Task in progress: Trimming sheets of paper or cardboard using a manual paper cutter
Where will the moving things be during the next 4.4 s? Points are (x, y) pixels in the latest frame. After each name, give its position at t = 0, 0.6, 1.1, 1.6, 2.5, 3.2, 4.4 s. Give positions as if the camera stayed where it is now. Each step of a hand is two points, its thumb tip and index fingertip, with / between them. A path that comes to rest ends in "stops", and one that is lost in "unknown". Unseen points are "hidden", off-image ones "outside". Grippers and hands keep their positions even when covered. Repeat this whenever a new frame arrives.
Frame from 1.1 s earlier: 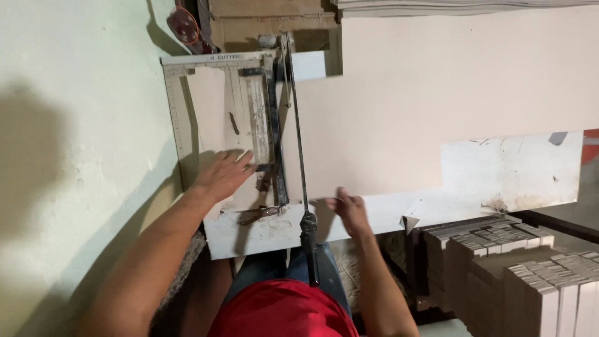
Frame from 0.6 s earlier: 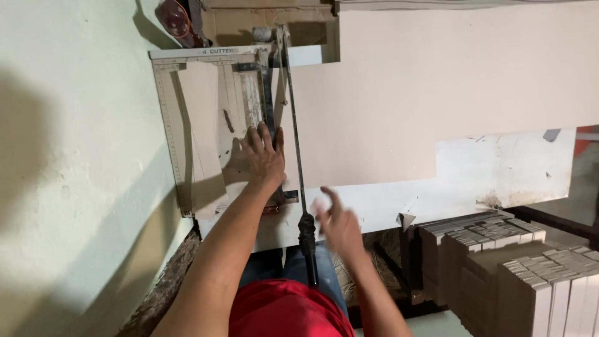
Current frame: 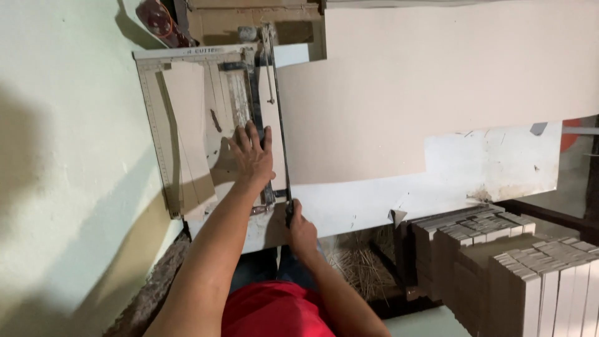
beige cardboard sheet: (354, 120) (354, 120) (335, 125) (336, 124) (348, 125) (330, 121) (330, 122)
narrow cardboard strip: (271, 126) (222, 145) hidden hidden hidden hidden hidden
left hand: (273, 174)/(267, 129) (247, 198)/(246, 203) (275, 173)/(274, 135) (274, 173)/(265, 131) (271, 194)/(266, 201) (277, 174)/(270, 130) (265, 157)/(272, 154)
right hand: (286, 224)/(297, 201) (350, 170)/(348, 177) (323, 179)/(327, 187) (314, 188)/(313, 193) (328, 186)/(333, 190) (320, 176)/(314, 190) (296, 227)/(306, 202)

